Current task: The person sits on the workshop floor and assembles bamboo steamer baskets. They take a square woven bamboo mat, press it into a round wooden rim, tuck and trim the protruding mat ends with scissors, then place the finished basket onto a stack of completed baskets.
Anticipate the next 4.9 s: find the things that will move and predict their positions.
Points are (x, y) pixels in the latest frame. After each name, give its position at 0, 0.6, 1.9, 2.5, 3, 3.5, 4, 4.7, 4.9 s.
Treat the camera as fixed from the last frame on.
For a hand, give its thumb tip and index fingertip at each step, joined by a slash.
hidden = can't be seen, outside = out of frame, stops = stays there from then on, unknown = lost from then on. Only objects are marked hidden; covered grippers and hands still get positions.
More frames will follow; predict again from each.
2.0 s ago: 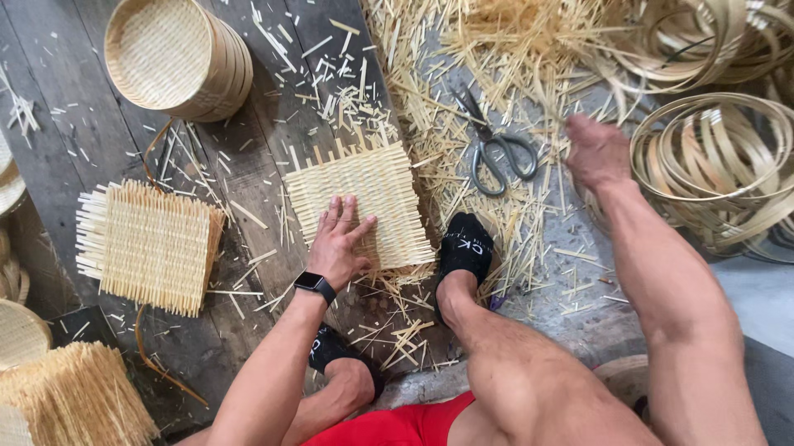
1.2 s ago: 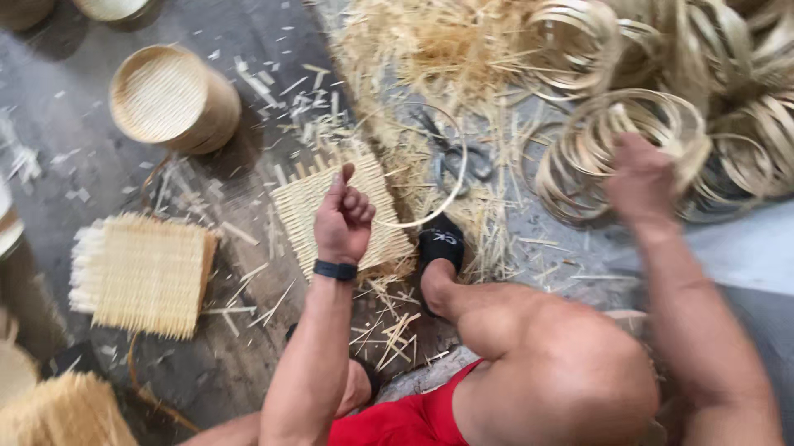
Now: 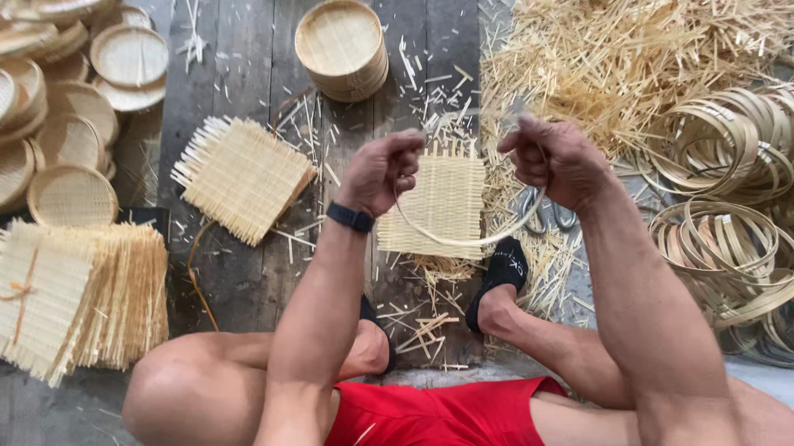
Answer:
square woven bamboo mat: (437, 204) (437, 204) (437, 204) (437, 204) (437, 204) (437, 204) (444, 188) (443, 188) (432, 192)
thin bamboo rim hoop: (469, 177) (446, 181) (427, 196) (422, 202) (424, 203) (425, 204) (437, 206) stops
left hand: (415, 130)/(416, 142) (410, 121)/(398, 140) (383, 184)/(381, 186) (381, 198)/(376, 192) (383, 198)/(380, 192) (383, 202)/(380, 195) (424, 172)/(427, 168) (427, 179)/(428, 171) (427, 172)/(429, 167)
right hand: (518, 115)/(502, 146) (499, 133)/(491, 162) (466, 194)/(468, 187) (463, 202)/(466, 197) (464, 202)/(470, 196) (458, 197)/(467, 184) (409, 249)/(405, 211) (408, 247)/(403, 215) (427, 219)/(424, 187)

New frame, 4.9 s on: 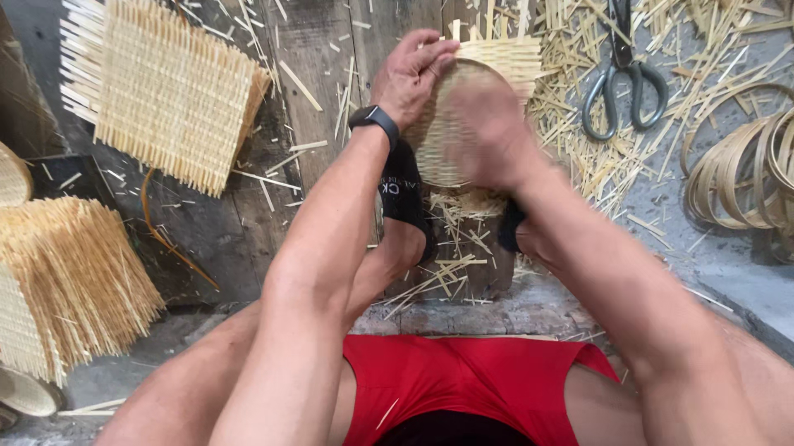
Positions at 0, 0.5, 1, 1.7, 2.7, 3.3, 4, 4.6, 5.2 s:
square woven bamboo mat: (462, 105) (450, 132) (482, 79) (529, 89) (511, 156) (470, 81) (442, 95) (451, 87) (411, 130)
large metal scissors: (623, 64) (623, 64) (623, 64) (604, 106) (555, 112) (562, 116) (549, 105) (545, 99) (535, 100)
round dark wooden mold: hidden hidden (471, 92) (473, 114) (472, 126) (475, 128) (475, 128) (470, 134) (470, 133)
left hand: (453, 58)/(456, 45) (445, 55)/(444, 52) (472, 113)/(490, 93) (490, 152)/(489, 75) (484, 161)/(482, 88) (501, 156)/(469, 83) (490, 167)/(495, 91) (466, 185)/(507, 114) (495, 160)/(453, 94)
right hand: (453, 143)/(449, 94) (479, 47)/(470, 63) (740, 104)/(750, 97) (582, 142)/(588, 128) (566, 120)/(587, 114) (566, 132)/(599, 118) (571, 112)/(589, 112) (555, 111)/(591, 95) (540, 125)/(577, 96)

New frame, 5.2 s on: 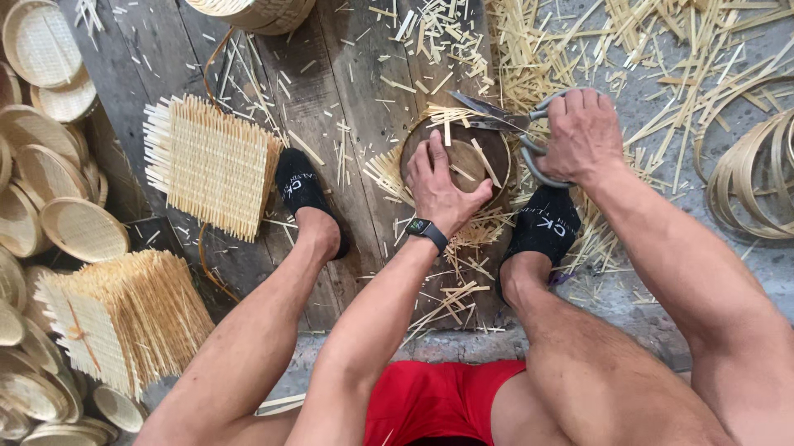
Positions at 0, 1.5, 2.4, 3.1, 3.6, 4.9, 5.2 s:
square woven bamboo mat: (399, 167) (478, 114) hidden hidden hidden hidden (478, 124)
thin bamboo rim hoop: (455, 162) (457, 168) (458, 170) (459, 182) (470, 183) (448, 147) (478, 129)
large metal scissors: (521, 124) (539, 128) (548, 124) (621, 82) (622, 74) stops
round dark wooden mold: (457, 164) (458, 168) (459, 171) (459, 182) (469, 186) (452, 146) (492, 138)
left hand: (486, 185)/(433, 131) (472, 201)/(473, 134) (457, 210)/(488, 152) (427, 125)/(420, 121) (462, 127)/(451, 125) (425, 184)/(423, 186) (456, 170)/(448, 136)
right hand: (533, 146)/(566, 114) (564, 126)/(593, 124) (563, 138)/(601, 125) (604, 132)/(652, 90) (508, 157)/(513, 155) (502, 169)/(505, 168) (475, 176)/(510, 137)

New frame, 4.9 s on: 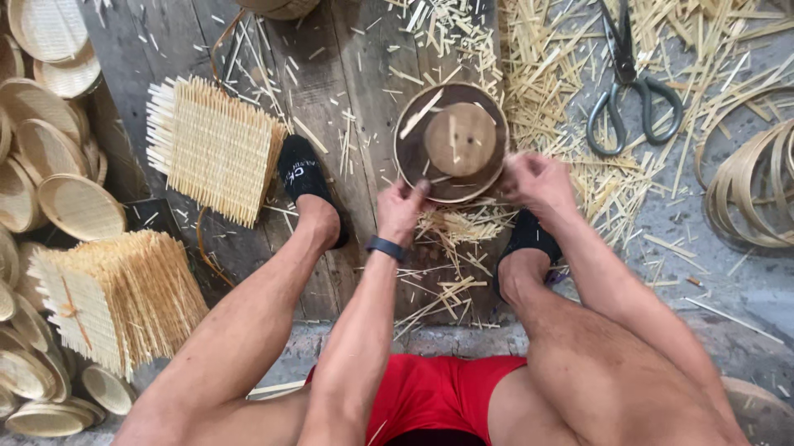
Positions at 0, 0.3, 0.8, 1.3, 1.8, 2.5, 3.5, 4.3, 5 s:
square woven bamboo mat: hidden (483, 120) (421, 136) (478, 109) (444, 101) outside outside stops
thin bamboo rim hoop: (452, 142) (483, 123) (421, 137) (480, 112) (448, 107) outside hidden hidden hidden
round dark wooden mold: (455, 141) (497, 134) (553, 175) (551, 190) (564, 181) (566, 172) (473, 131) hidden hidden
square woven bamboo mat: (217, 150) (217, 150) (217, 150) (217, 150) (217, 150) (217, 150) (212, 132) (409, 127) (445, 138)
left hand: (427, 178)/(424, 180) (460, 163)/(453, 129) (369, 118)/(365, 115) (462, 176)/(474, 165) (506, 142)/(487, 105) outside (285, 156)/(231, 121) (418, 187)/(436, 161) (398, 149)/(391, 140)
right hand: (504, 166)/(506, 166) (478, 170)/(514, 134) (606, 189)/(558, 157) (610, 209)/(562, 166) (626, 207)/(571, 155) (626, 194)/(568, 151) (491, 151)/(485, 135) (547, 126)/(556, 111) (492, 147)/(508, 130)

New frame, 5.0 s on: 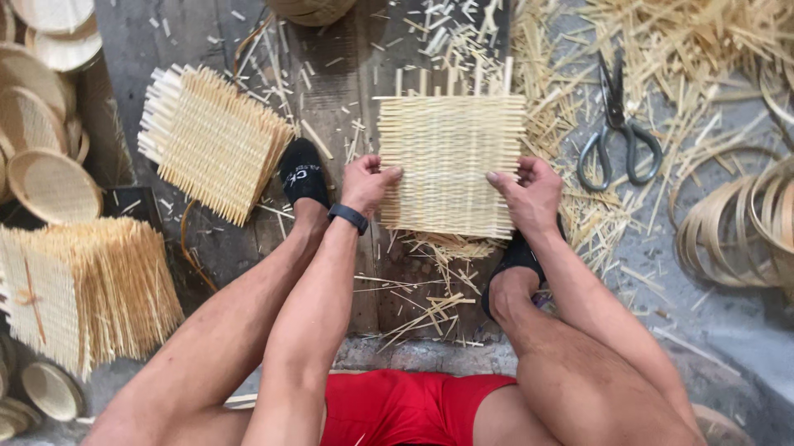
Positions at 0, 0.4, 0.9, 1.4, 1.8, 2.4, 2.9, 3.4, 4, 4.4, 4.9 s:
square woven bamboo mat: (449, 162) (449, 166) (454, 164) (454, 164) (454, 164) (454, 164) (454, 164) (454, 164) (454, 164) (470, 146) (477, 148)
thin bamboo rim hoop: hidden hidden outside (608, 183) (508, 182) (458, 147) (455, 158) (454, 157) (460, 158) (468, 164) (470, 165)
left hand: (400, 167)/(393, 158) (427, 236)/(457, 185) (432, 235)/(461, 181) (478, 98)/(532, 92) (431, 106)/(430, 143) (394, 122)/(390, 121) (400, 160)/(398, 137) (403, 155)/(398, 136) (407, 158)/(400, 144) (459, 113)/(458, 90) (461, 117)/(464, 104)
right hand: (492, 176)/(507, 162) (480, 184)/(502, 172) outside (758, 226)/(737, 231) (586, 88)/(603, 151) (523, 143)/(531, 134) (511, 157)/(518, 150) (509, 155)/(517, 149) (513, 153)/(523, 145) (429, 229)/(433, 149) (431, 221)/(432, 169)

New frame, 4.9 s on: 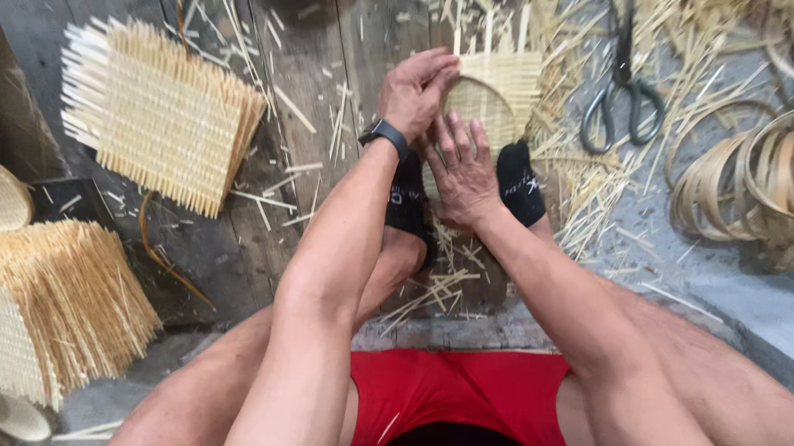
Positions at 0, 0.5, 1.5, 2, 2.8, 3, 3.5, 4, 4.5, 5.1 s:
large metal scissors: (622, 84) (622, 84) (611, 74) (595, 137) (533, 122) (541, 123) (539, 119) (530, 112) (535, 121) (543, 118)
round dark wooden mold: hidden hidden (433, 134) (452, 129) (460, 134) stops
square woven bamboo mat: (480, 111) (458, 137) (489, 103) (518, 120) (513, 162) (502, 177) (471, 89) (454, 102) (416, 133) (423, 95)
thin bamboo rim hoop: (466, 129) (457, 140) (436, 136) (451, 131) (460, 137) (458, 139) (466, 138) (466, 141) (461, 139) (463, 135)
left hand: (455, 74)/(458, 58) (451, 69)/(447, 81) (406, 189)/(415, 172) (471, 164)/(473, 108) (475, 164)/(463, 98) (461, 175)/(472, 105) (494, 164)/(447, 99) (491, 171)/(485, 103) (470, 181)/(493, 113) (474, 176)/(476, 104)
right hand: (426, 193)/(426, 135) (475, 80)/(470, 80) (591, 127)/(624, 99) (564, 172)/(589, 150) (546, 143)/(577, 126) (562, 135)/(579, 130) (548, 142)/(585, 123) (546, 135)/(578, 117) (556, 126)/(573, 133) (557, 125)/(582, 120)

